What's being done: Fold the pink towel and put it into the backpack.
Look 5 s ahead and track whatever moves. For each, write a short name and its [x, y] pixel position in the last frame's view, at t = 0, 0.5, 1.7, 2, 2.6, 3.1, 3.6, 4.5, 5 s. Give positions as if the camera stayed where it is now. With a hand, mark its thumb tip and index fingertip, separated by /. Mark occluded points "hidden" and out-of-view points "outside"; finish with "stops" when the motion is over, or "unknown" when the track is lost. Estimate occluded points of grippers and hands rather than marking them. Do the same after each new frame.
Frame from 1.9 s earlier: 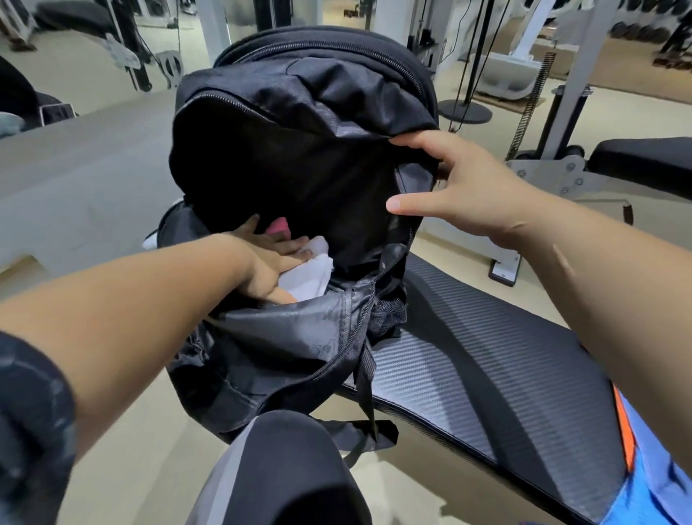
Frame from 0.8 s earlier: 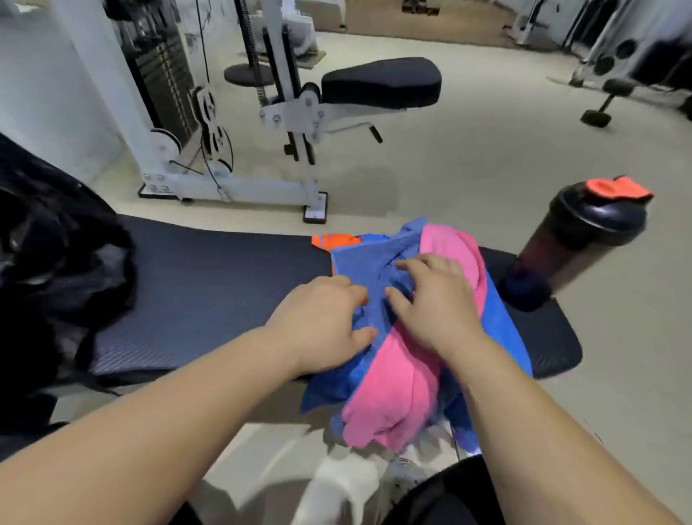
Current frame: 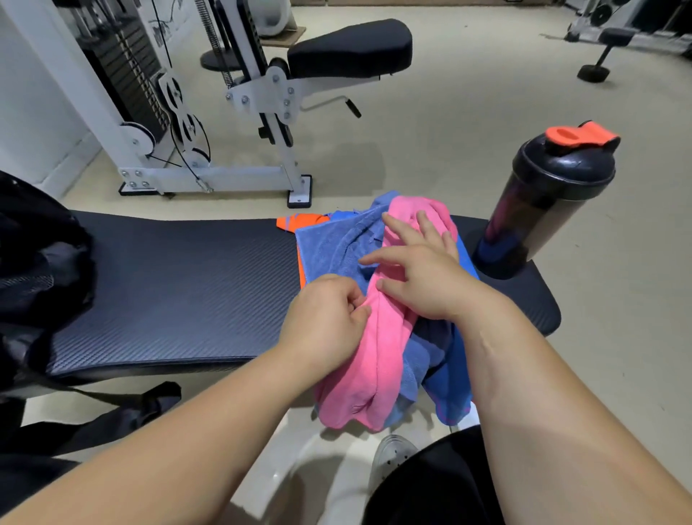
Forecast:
pink towel: [381, 330] [339, 312] [225, 322] [227, 330] [295, 337] [310, 304] [315, 306] [292, 300] [299, 295]
left hand: [366, 306]/[360, 311] [326, 249]/[320, 262] [72, 244]/[91, 250] [97, 243]/[110, 252] [151, 257]/[159, 270] [217, 191]/[216, 201] [248, 204]/[248, 209] [149, 295]/[132, 299] [132, 291]/[126, 298]
right hand: [377, 282]/[357, 260] [356, 246]/[362, 246] [394, 299]/[432, 292] [381, 349]/[407, 340] [448, 270]/[435, 265] [427, 178]/[422, 197] [421, 185]/[432, 178] [304, 253]/[331, 208] [275, 309]/[289, 259]

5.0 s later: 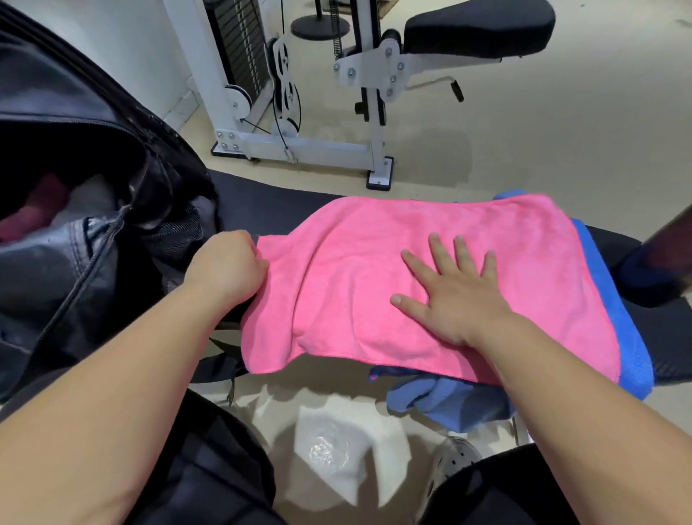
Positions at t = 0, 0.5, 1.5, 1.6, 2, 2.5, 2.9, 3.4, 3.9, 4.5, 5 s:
pink towel: [405, 284] [390, 294] [353, 287] [341, 284] [368, 284] [459, 277] [462, 259] [462, 312] [463, 292] [464, 271] [425, 253]
left hand: [257, 253]/[250, 259] [263, 234]/[252, 225] [239, 261]/[239, 251] [233, 260]/[231, 249] [269, 281]/[299, 242] [433, 308]/[467, 261] [519, 326]/[547, 292] [416, 291]/[407, 286] [367, 322]/[344, 297] [357, 321]/[362, 317] [302, 302]/[313, 300]
right hand: [394, 295]/[407, 247] [359, 236]/[363, 213] [289, 151]/[290, 148] [279, 143]/[271, 149] [301, 132]/[295, 159] [428, 146]/[422, 156] [491, 185]/[493, 189] [412, 248]/[416, 204] [373, 257]/[378, 221] [348, 229]/[376, 211] [302, 201]/[334, 178]

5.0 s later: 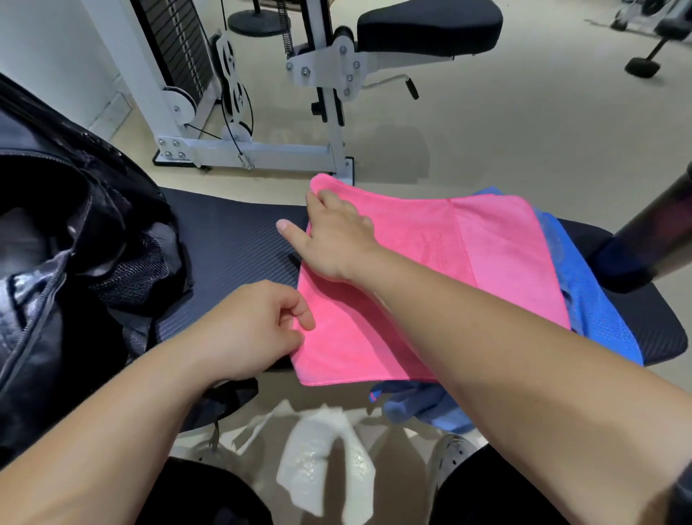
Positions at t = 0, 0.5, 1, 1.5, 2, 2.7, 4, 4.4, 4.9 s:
pink towel: [422, 265] [352, 274] [345, 288] [344, 294] [338, 291] [369, 288] [349, 309] [351, 324] [349, 318]
left hand: [297, 335]/[310, 331] [234, 315]/[214, 322] [397, 380]/[368, 357] [383, 395]/[369, 367] [363, 369]/[365, 367] [467, 376]/[473, 372] [361, 325]/[317, 263] [343, 309]/[307, 258] [286, 265]/[274, 246]
right hand: [281, 220]/[311, 190] [223, 237]/[239, 206] [387, 268]/[388, 254] [382, 268]/[383, 252] [363, 259]/[375, 236] [451, 256]/[443, 241] [362, 310]/[369, 254] [364, 303]/[377, 269] [395, 249]/[397, 244]

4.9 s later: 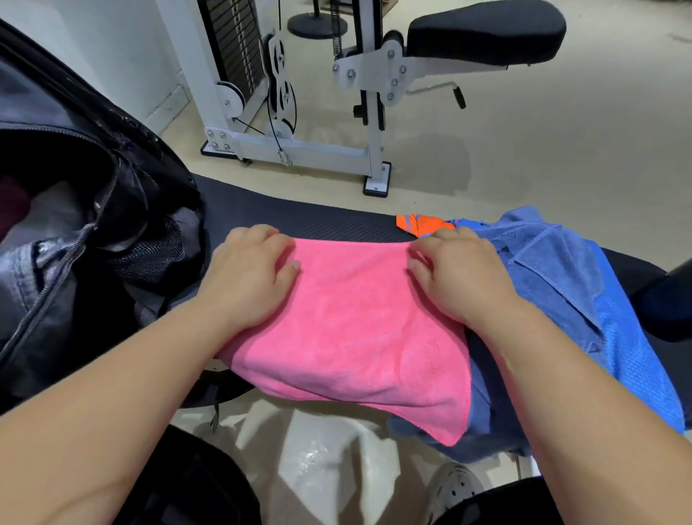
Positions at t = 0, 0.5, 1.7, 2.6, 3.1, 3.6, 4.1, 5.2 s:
pink towel: [355, 325] [349, 327] [371, 248] [367, 296] [354, 285] [351, 285] [346, 291] [402, 309]
left hand: [298, 262]/[290, 242] [264, 245]/[274, 227] [272, 159]/[286, 154] [255, 316]/[254, 315] [321, 297]/[315, 247] [304, 290]/[291, 243] [282, 278]/[294, 255] [400, 277]/[412, 227]
right hand: [410, 260]/[415, 254] [434, 251]/[427, 237] [488, 184]/[482, 175] [464, 363]/[463, 348] [351, 283]/[372, 241] [335, 301]/[379, 239] [329, 299]/[360, 245] [442, 282]/[440, 267]

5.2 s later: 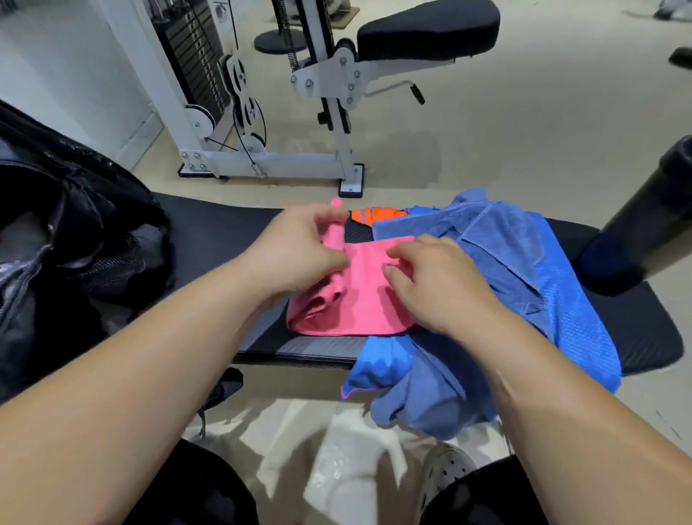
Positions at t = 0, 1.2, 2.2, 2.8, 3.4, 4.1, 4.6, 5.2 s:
pink towel: [351, 292] [359, 287] [306, 321] [310, 337] [302, 276] [297, 287] [282, 314] [278, 327]
left hand: [343, 262]/[352, 216] [395, 314]/[378, 252] [295, 312]/[279, 256] [295, 320]/[289, 293] [277, 278]/[282, 242] [298, 342]/[286, 276] [293, 298]/[289, 241] [281, 340]/[286, 299]
right hand: [383, 263]/[385, 250] [385, 255]/[388, 221] [313, 302]/[318, 240] [330, 334]/[330, 285] [308, 326]/[309, 242] [315, 267]/[314, 253] [296, 300]/[299, 255] [290, 302]/[311, 280]

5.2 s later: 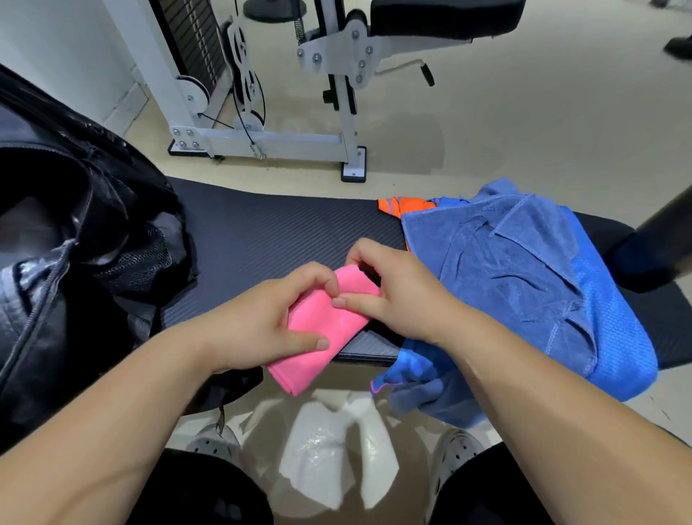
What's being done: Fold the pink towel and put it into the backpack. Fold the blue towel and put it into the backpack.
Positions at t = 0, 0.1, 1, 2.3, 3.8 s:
pink towel: [322, 327] [315, 323] outside [75, 251] hidden
black backpack: [76, 244] [76, 244] outside [67, 207] [43, 226]
left hand: [325, 341]/[333, 298] [319, 338]/[332, 299] outside [79, 284]/[89, 206] [166, 207]/[157, 205]
right hand: [333, 301]/[353, 277] [329, 299]/[342, 272] outside [45, 62]/outside [217, 176]/[186, 135]

